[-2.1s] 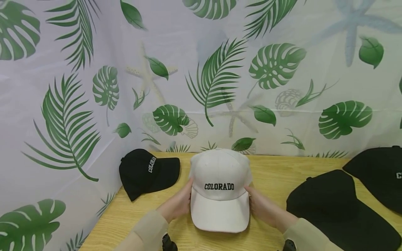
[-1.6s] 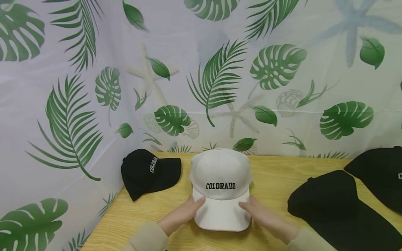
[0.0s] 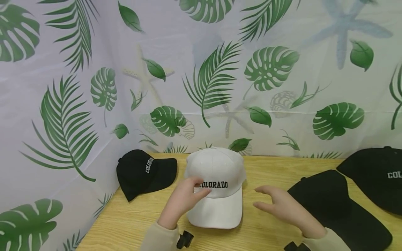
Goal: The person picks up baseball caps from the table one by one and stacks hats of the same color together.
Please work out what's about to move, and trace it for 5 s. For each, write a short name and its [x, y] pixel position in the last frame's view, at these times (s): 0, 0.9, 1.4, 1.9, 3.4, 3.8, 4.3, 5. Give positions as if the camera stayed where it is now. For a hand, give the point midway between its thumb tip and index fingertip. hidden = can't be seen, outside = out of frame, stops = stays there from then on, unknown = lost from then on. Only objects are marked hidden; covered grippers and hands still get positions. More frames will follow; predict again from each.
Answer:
plain black baseball cap: [333, 208] [333, 208] [333, 208] [327, 209] [300, 209] [293, 206] stops
left hand: [214, 182] [268, 183] [286, 184] [289, 192] [277, 172] [281, 172] [276, 167] [275, 185]
right hand: [254, 192] [294, 184] [314, 186] [320, 182] [315, 224] [310, 234] stops

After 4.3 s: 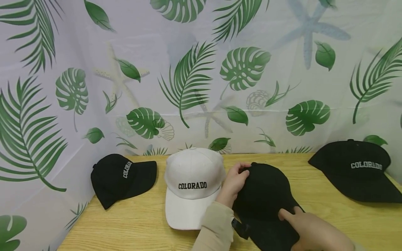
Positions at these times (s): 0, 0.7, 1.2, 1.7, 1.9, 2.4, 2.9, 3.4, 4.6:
plain black baseball cap: [266, 202] [269, 202] [271, 197] [271, 196] [272, 196] [269, 195] stops
left hand: [253, 164] [252, 181] [256, 177] [259, 178] [260, 178] [243, 170] [198, 167] [173, 166] [163, 170]
right hand: [283, 227] [283, 224] [277, 216] [276, 214] [276, 214] [274, 209] [267, 208] [265, 208] [264, 209]

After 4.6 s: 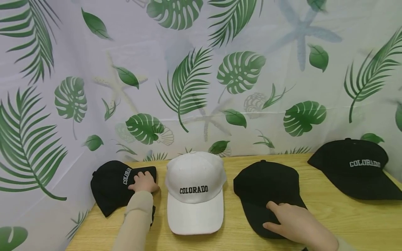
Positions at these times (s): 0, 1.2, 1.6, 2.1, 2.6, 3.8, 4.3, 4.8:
black COLORADO baseball cap: [121, 186] [128, 185] [137, 183] [137, 177] [138, 157] [247, 172] [256, 181] [264, 187]
left hand: [163, 175] [155, 172] [150, 170] [149, 167] [150, 160] [235, 189] [242, 199] [240, 194]
right hand: [265, 210] [265, 212] [265, 211] [265, 211] [265, 207] [284, 157] [287, 156] [292, 161]

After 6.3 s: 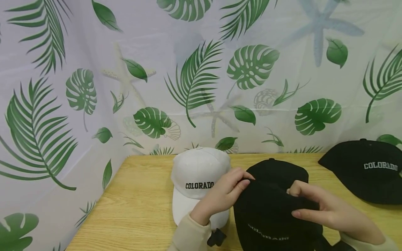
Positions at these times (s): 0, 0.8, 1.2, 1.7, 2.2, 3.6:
black COLORADO baseball cap: [275, 216] [270, 214] [281, 220] [278, 220] [288, 215] [282, 196]
left hand: [254, 175] [249, 175] [261, 187] [259, 190] [252, 189] [257, 162]
right hand: [292, 200] [291, 192] [287, 185] [294, 194] [311, 180] [300, 159]

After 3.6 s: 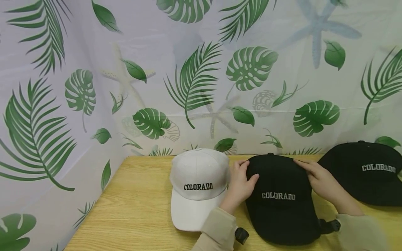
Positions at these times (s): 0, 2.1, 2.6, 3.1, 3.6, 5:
black COLORADO baseball cap: [281, 197] [281, 190] [283, 198] [285, 205] stops
left hand: [255, 163] [264, 189] [265, 196] [251, 178] [250, 173] [257, 192]

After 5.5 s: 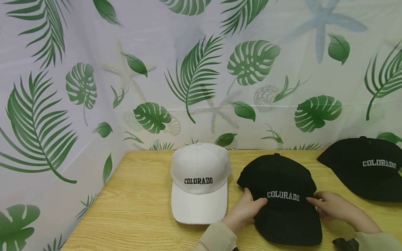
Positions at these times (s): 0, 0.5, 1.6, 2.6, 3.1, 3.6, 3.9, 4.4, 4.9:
left hand: [258, 187] [257, 187] [260, 192] [250, 166] [251, 164] [249, 163] [249, 164] [249, 165] [252, 187]
right hand: [305, 196] [305, 198] [306, 199] [311, 190] [305, 172] [308, 173] [309, 174] [311, 178] [310, 197]

